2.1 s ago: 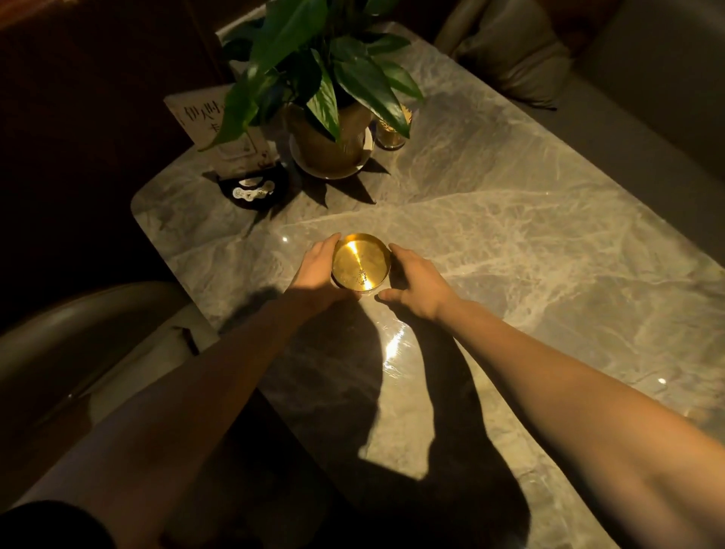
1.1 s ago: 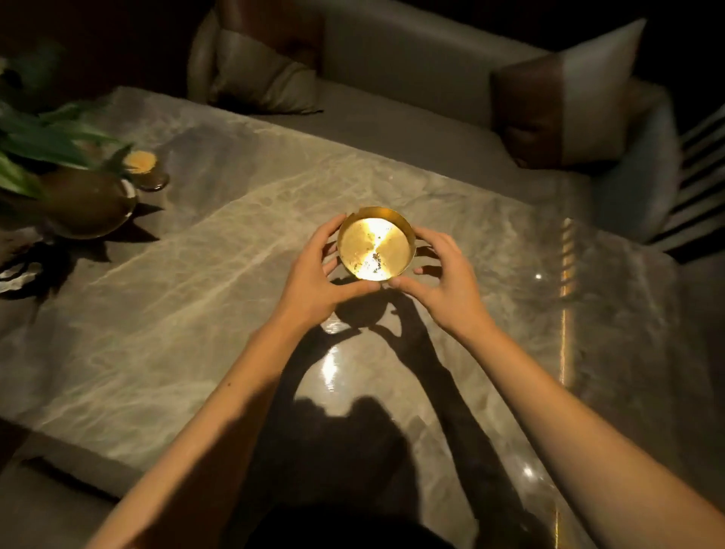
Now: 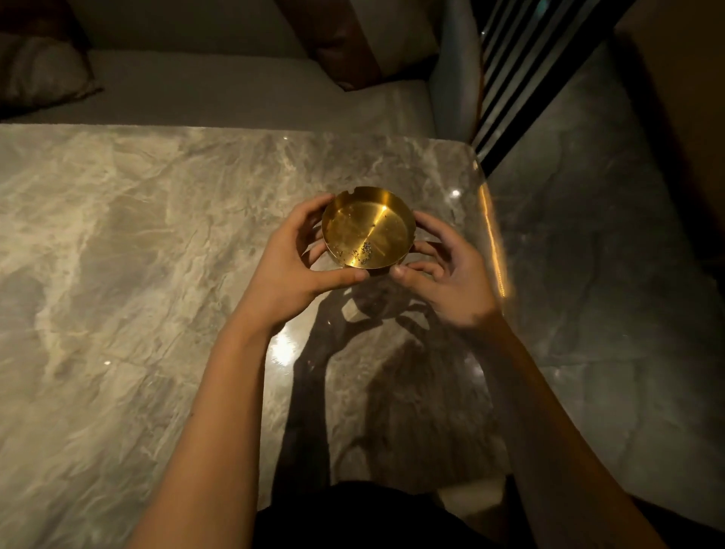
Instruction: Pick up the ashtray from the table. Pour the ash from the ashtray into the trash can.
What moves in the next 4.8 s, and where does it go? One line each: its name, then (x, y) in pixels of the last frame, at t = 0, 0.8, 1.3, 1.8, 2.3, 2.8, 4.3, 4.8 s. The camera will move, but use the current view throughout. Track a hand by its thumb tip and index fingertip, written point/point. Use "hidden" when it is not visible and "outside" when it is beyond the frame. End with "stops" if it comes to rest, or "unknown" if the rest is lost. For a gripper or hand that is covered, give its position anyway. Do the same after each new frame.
round gold metal ashtray: (368, 229) (533, 234) (635, 280) (576, 292) (530, 305) (497, 313) (471, 314) (477, 317)
left hand: (363, 281)/(336, 202) (525, 280)/(493, 214) (638, 314)/(590, 264) (580, 308)/(548, 277) (533, 311)/(515, 307) (503, 307)/(483, 315) (481, 329)/(454, 307) (485, 332)/(464, 304)
right hand: (394, 273)/(412, 216) (550, 271)/(558, 230) (653, 300)/(648, 272) (597, 306)/(589, 293) (547, 302)/(535, 303) (508, 313)/(500, 314) (480, 313)/(480, 312) (487, 315)/(483, 312)

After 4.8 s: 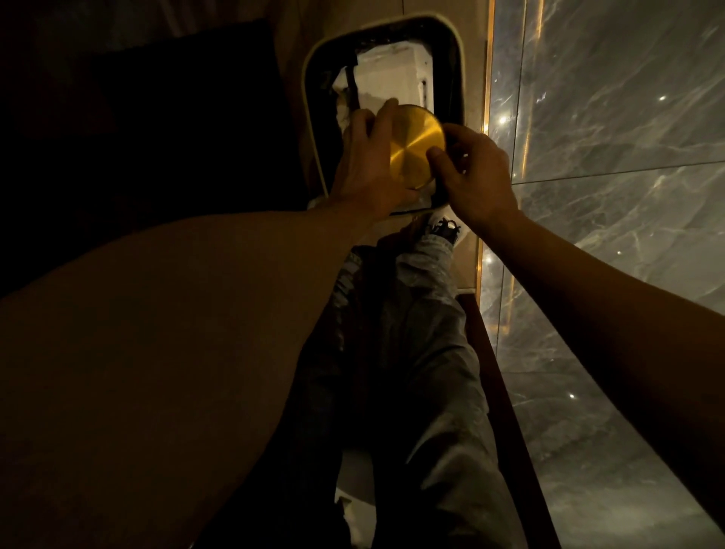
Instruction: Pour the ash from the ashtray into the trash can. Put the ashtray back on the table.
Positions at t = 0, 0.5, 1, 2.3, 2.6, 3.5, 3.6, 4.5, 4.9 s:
round gold metal ashtray: (408, 147) (399, 151) (395, 153) (399, 156) (386, 157) (395, 159) (396, 159) (505, 110) hidden
left hand: (424, 192)/(387, 105) (422, 193)/(389, 115) (420, 201)/(390, 121) (423, 204)/(395, 123) (414, 202)/(388, 128) (423, 205)/(400, 128) (428, 199)/(400, 124) (447, 19)/(467, 96) unknown
right hand: (432, 144)/(436, 127) (409, 171)/(405, 122) (410, 164)/(408, 113) (424, 175)/(409, 120) (419, 163)/(408, 107) (404, 177)/(397, 119) (407, 158)/(407, 95) (611, 47)/(547, 67) unknown

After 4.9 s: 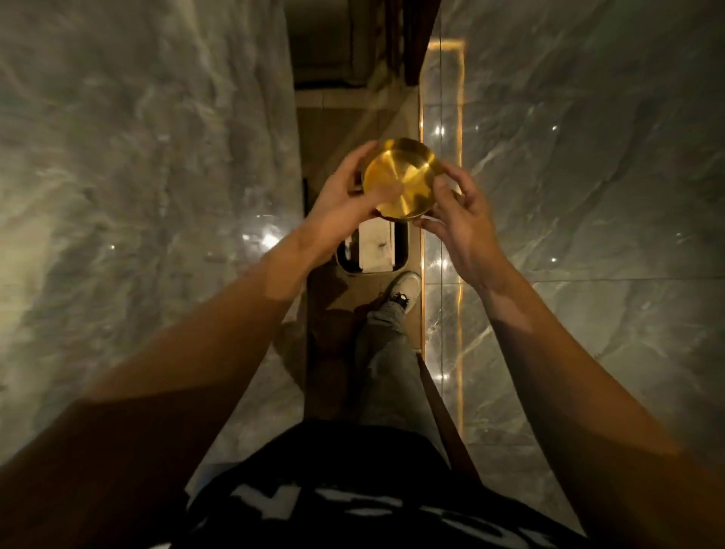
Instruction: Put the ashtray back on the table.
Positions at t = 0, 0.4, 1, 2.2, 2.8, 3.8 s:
round gold metal ashtray: (401, 179) (149, 159) outside outside outside outside
left hand: (394, 198)/(373, 147) (136, 260)/(97, 92) outside outside outside outside
right hand: (433, 181)/(430, 168) (173, 212)/(211, 132) outside outside outside outside

